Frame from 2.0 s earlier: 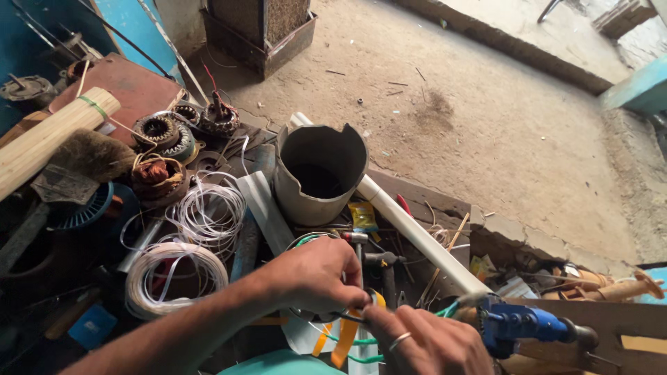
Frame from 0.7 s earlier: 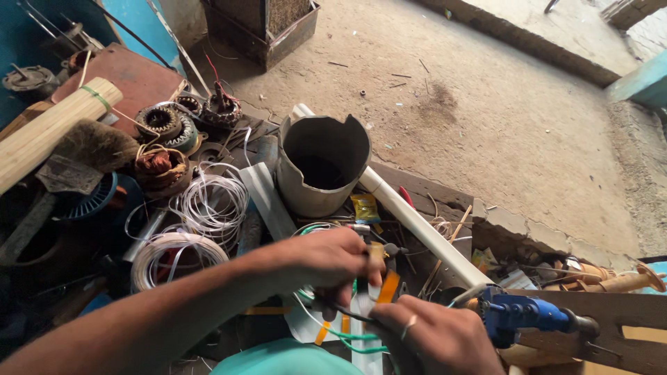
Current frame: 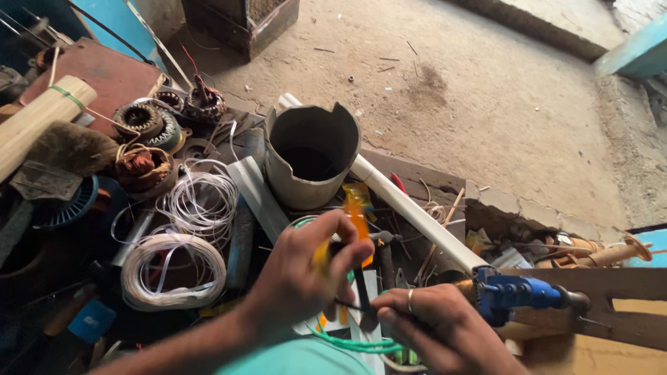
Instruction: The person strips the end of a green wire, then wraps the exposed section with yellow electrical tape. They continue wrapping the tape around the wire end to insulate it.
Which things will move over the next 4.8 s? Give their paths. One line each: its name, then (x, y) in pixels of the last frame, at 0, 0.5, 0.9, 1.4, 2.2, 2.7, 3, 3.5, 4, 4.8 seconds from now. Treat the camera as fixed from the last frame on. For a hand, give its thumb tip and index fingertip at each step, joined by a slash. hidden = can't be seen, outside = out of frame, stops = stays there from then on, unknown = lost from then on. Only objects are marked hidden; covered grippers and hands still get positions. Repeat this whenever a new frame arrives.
yellow-backed electrical tape strip: (355, 224) (362, 281) (380, 321) (350, 257) (389, 274) (369, 264) (361, 329) (362, 327) (374, 265) (339, 307)
green wire with taped end: (363, 309) (367, 310) (402, 349) (363, 315) (373, 349) (368, 296) (364, 298) (386, 344) (360, 300) (367, 292)
left hand: (366, 250)/(352, 254) (357, 280)/(374, 249) (370, 350)/(370, 300) (355, 266)/(353, 271) (363, 321)/(371, 300) (373, 262)/(364, 266) (369, 253)/(369, 256) (365, 310)/(376, 297) (369, 284)/(356, 279) (336, 287)/(359, 258)
right hand: (391, 326)/(378, 311) (387, 318)/(381, 303) (402, 300)/(394, 316) (376, 329)/(378, 309) (406, 291)/(406, 311) (381, 314)/(383, 296) (376, 317)/(373, 302) (397, 288)/(390, 305) (370, 308)/(370, 285) (387, 293)/(375, 286)

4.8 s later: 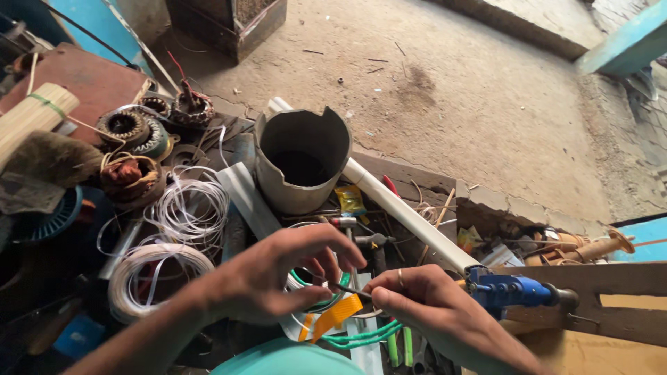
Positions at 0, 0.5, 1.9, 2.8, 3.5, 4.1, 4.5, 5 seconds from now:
yellow-backed electrical tape strip: (338, 312) (334, 292) (348, 244) (351, 232) (326, 297) (342, 228) (359, 253) (367, 266)
green wire with taped end: (365, 296) (370, 295) (353, 288) (358, 274) (360, 326) (347, 282) (350, 280) (353, 325)
left hand: (334, 293)/(357, 263) (364, 301)/(352, 274) (367, 248)/(355, 254) (349, 233)/(340, 241) (330, 285)/(355, 246) (352, 240)/(345, 250) (359, 238)/(360, 248) (348, 274)/(341, 258)
right hand: (385, 297)/(372, 290) (379, 292)/(367, 301) (366, 302)/(369, 292) (377, 286)/(370, 287) (370, 280)/(366, 299) (360, 295)/(361, 285) (357, 291)/(357, 285) (363, 280)/(363, 297)

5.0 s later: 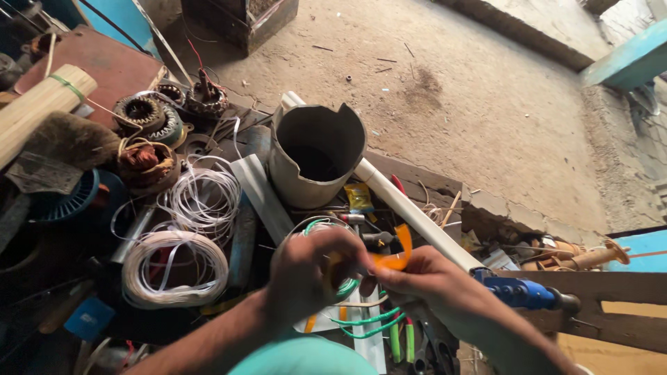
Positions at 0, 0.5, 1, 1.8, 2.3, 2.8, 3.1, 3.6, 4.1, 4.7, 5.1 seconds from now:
yellow-backed electrical tape strip: (388, 260) (361, 306) (336, 305) (343, 284) (338, 206) (339, 291) (312, 289) (365, 236) (329, 306) (365, 241) (329, 302)
green wire with taped end: (370, 318) (360, 274) (375, 310) (363, 270) (364, 273) (355, 267) (374, 311) (358, 309) (358, 258) (360, 309) (352, 261)
left hand: (369, 267)/(363, 251) (374, 244)/(367, 255) (359, 290)/(357, 268) (345, 274)/(358, 225) (362, 227)/(349, 241) (346, 219)/(356, 214) (353, 283)/(354, 269) (369, 250)/(366, 251) (343, 273)/(353, 245) (367, 250)/(362, 249) (337, 268)/(343, 229)
right hand: (381, 274)/(380, 291) (369, 285)/(370, 273) (380, 262)/(381, 282) (369, 267)/(366, 279) (369, 272)/(366, 274) (363, 270)/(358, 274) (376, 255)/(377, 275) (365, 275)/(359, 253) (373, 254)/(373, 268) (364, 275)/(362, 256) (367, 255)/(366, 272)

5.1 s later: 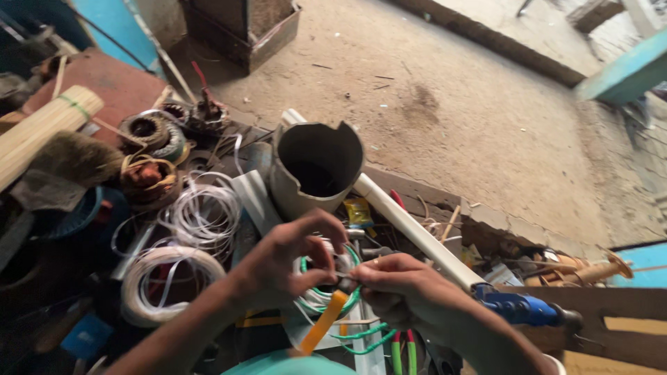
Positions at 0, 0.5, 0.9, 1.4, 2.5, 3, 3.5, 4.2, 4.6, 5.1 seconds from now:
yellow-backed electrical tape strip: (326, 318) (341, 202) (343, 299) (330, 230) (337, 284) (363, 235) (351, 297) (364, 330) (360, 250) (358, 308)
green wire with taped end: (349, 276) (352, 279) (350, 269) (357, 258) (361, 270) (358, 285) (370, 287) (363, 275) (376, 288) (372, 283)
left hand: (334, 283)/(341, 244) (348, 238)/(349, 243) (346, 237)/(347, 214) (353, 238)/(348, 239) (342, 263)/(346, 254) (355, 291)/(341, 279) (342, 290)/(343, 290) (345, 265)/(345, 270) (356, 293)/(351, 271) (356, 275)/(353, 288)
right hand: (364, 270)/(363, 287) (349, 286)/(359, 276) (361, 273)/(355, 268) (368, 280)/(358, 264) (359, 286)/(361, 257) (357, 265)/(364, 269) (380, 281)/(376, 245) (361, 326)/(361, 316) (368, 263)/(368, 263) (392, 293)/(399, 259)

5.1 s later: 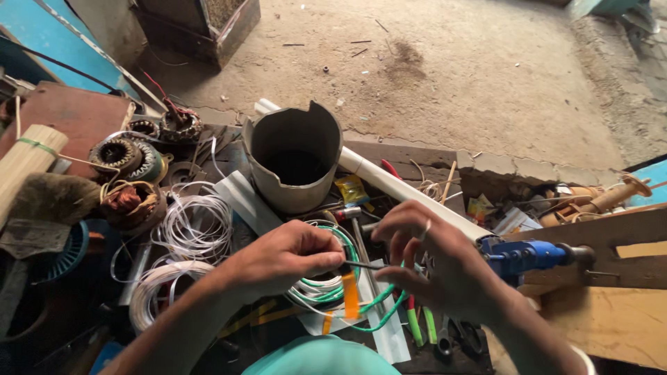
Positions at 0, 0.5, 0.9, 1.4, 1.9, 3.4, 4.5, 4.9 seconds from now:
yellow-backed electrical tape strip: (350, 293) (347, 289) (367, 222) (355, 281) (358, 320) (358, 212) (386, 253) (351, 228)
left hand: (342, 261)/(344, 273) (335, 252)/(335, 258) (343, 266)/(338, 259) (342, 269)/(341, 273) (337, 251)/(336, 255) (351, 281)/(346, 263) (345, 271)/(340, 265) (338, 278)/(336, 264)
right hand: (376, 274)/(378, 237) (348, 282)/(343, 270) (367, 229)/(364, 222) (374, 245)/(367, 226) (352, 290)/(362, 286) (350, 246)/(353, 245) (370, 249)/(376, 240) (345, 251)/(350, 256)

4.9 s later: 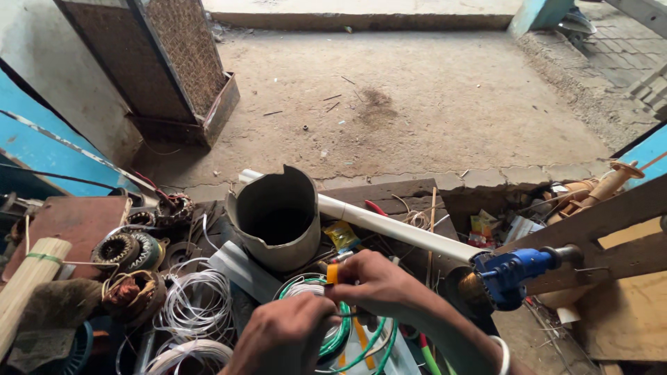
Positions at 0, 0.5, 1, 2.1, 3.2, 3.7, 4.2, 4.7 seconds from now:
yellow-backed electrical tape strip: (333, 274) (335, 329) (332, 340) (342, 351) (329, 347) (363, 335) (322, 297) outside
green wire with taped end: (349, 316) (348, 306) (336, 310) (347, 311) (336, 310) stops
left hand: (327, 326)/(324, 312) (322, 309)/(328, 313) (323, 303)/(324, 310) (322, 319)/(330, 325) (318, 325)/(318, 334) (317, 316)/(324, 306) (320, 334)/(319, 330) (321, 318)/(328, 319)
right hand: (330, 297)/(338, 301) (359, 310)/(352, 290) (336, 314)/(331, 301) (348, 322)/(346, 298) (342, 310)/(335, 279) (344, 306)/(347, 296) (333, 306)/(328, 300) (337, 346)/(342, 336)

